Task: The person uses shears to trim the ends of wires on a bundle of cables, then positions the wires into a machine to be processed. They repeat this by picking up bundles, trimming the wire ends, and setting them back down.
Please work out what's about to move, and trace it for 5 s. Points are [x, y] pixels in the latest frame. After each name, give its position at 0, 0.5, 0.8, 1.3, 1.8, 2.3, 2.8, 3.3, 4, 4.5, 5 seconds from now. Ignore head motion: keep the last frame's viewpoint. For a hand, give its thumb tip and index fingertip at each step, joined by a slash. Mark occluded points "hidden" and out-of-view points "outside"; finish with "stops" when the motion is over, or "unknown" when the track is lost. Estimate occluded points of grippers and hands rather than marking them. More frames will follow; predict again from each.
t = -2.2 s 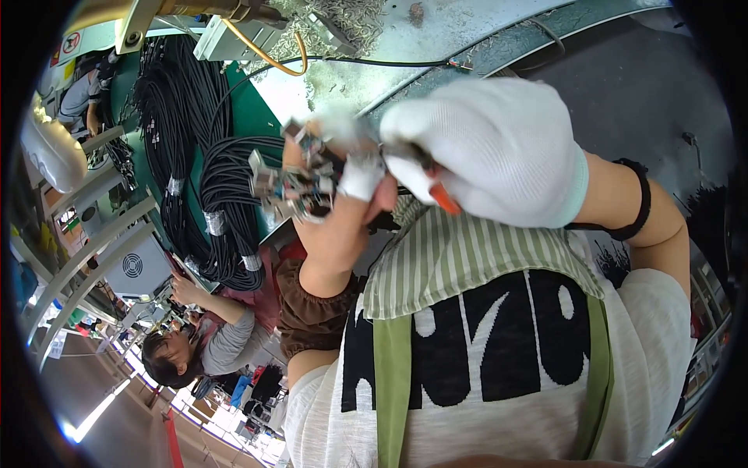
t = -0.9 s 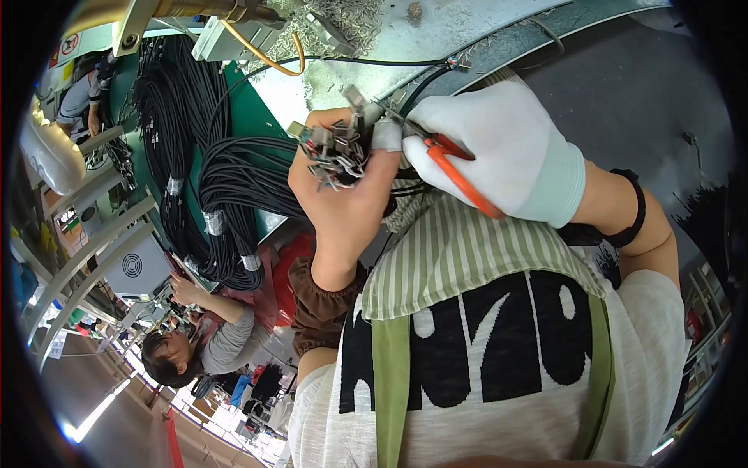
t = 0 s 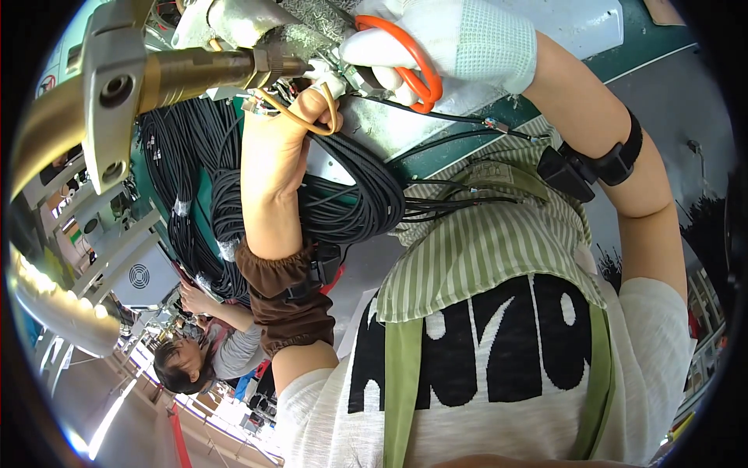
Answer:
orange-handled shears: [395, 49] [394, 50] [398, 45] [393, 38] [400, 45] [402, 49] [491, 75] [471, 113] [465, 202] [478, 175] [473, 182]
bundle of black cables with metal connectors: [360, 193] [360, 189] [363, 186] [362, 184] [367, 187] [369, 192] [308, 179] [345, 200] [340, 208] [345, 179] [350, 191]
left hand: [321, 81]/[321, 80] [328, 80]/[318, 69] [333, 77]/[323, 65] [314, 74]/[315, 68] [332, 76]/[330, 78] [330, 85]/[331, 81] [337, 163]/[348, 147] [396, 161]/[373, 140] [403, 220]/[408, 194] [410, 155]/[389, 129] [410, 160]/[390, 135]
right hand: [338, 50]/[381, 74] [344, 57]/[378, 73] [346, 53]/[383, 70] [336, 49]/[376, 62] [348, 47]/[391, 63] [349, 54]/[393, 69] [453, 78]/[478, 70] [427, 133]/[432, 137] [434, 195]/[441, 180] [483, 150]/[486, 135] [448, 178]/[451, 159]

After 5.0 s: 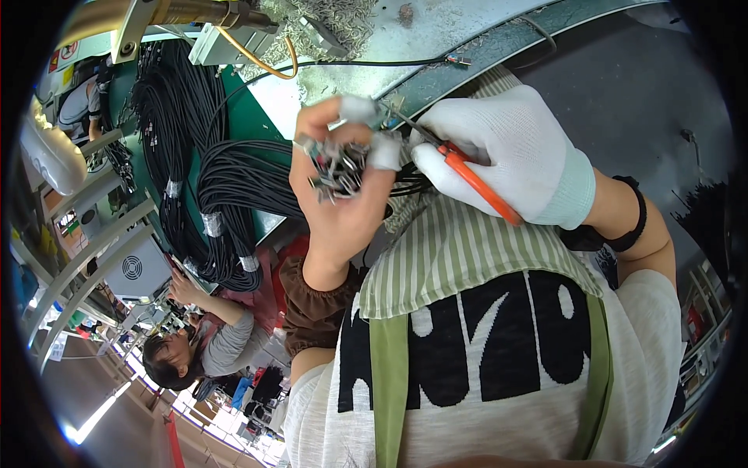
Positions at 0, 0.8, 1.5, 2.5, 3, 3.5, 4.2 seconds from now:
orange-handled shears: [456, 159] [453, 64] [397, 41] [391, 28] [376, 141] [417, 81] [404, 77]
bundle of black cables with metal connectors: [334, 171] [345, 186] [353, 182] [354, 171] [290, 156] [311, 140] [298, 146]
left hand: [394, 141]/[373, 116] [308, 105]/[303, 92] [327, 70]/[320, 72] [298, 65]/[304, 63] [316, 121]/[328, 92] [369, 129]/[354, 97] [365, 124]/[352, 96]
right hand: [430, 156]/[433, 138] [415, 77]/[430, 65] [354, 64]/[385, 48] [358, 27]/[376, 16] [353, 136]/[369, 110] [399, 79]/[409, 57] [365, 89]/[380, 76]

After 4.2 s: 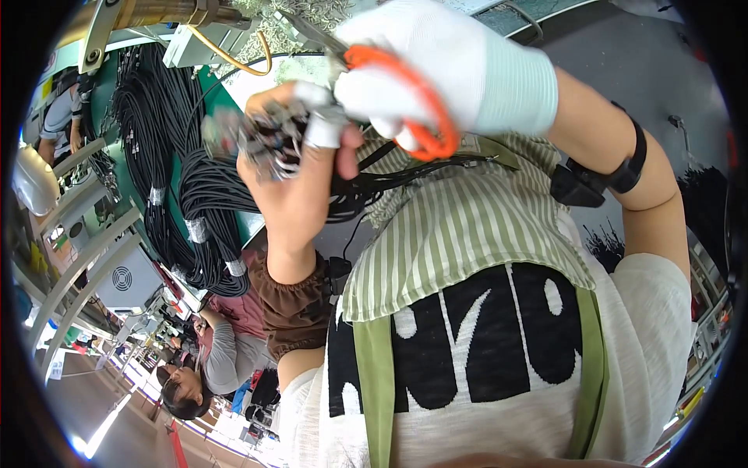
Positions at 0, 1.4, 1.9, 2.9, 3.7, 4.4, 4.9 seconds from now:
orange-handled shears: [380, 70] [411, 139] [385, 16] [356, 31] [374, 86] [400, 139] [410, 150]
bundle of black cables with metal connectors: [276, 147] [290, 144] [335, 166] [336, 175] [282, 163] [284, 165] [290, 163]
left hand: [343, 121]/[328, 94] [354, 117]/[331, 107] [283, 57]/[283, 62] [302, 70]/[285, 66] [349, 144]/[345, 124] [352, 129]/[326, 118] [350, 136]/[323, 121]
right hand: [340, 85]/[356, 71] [394, 124]/[396, 107] [339, 20]/[364, 28] [312, 44]/[353, 63] [352, 108]/[379, 85] [394, 124]/[395, 104] [394, 141]/[405, 129]

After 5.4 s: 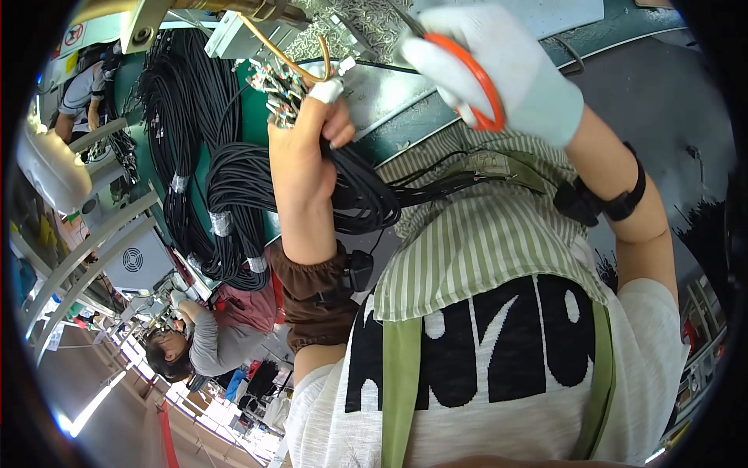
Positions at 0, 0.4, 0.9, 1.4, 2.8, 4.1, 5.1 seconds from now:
orange-handled shears: [453, 54] [406, 29] [403, 41] [400, 32] [447, 119] [432, 145] [435, 138]
bundle of black cables with metal connectors: [355, 187] [363, 182] [357, 190] [361, 179] [315, 164] [297, 154] [321, 138]
left hand: [331, 84]/[327, 83] [325, 54]/[324, 64] [334, 70]/[327, 79] [331, 62]/[338, 73] [402, 178]/[378, 127] [360, 136]/[330, 109] [385, 117]/[358, 102]
right hand: [416, 69]/[427, 62] [354, 40]/[392, 52] [355, 45]/[387, 74] [355, 30]/[385, 45] [418, 106]/[424, 90] [427, 130]/[422, 100] [429, 121]/[431, 110]

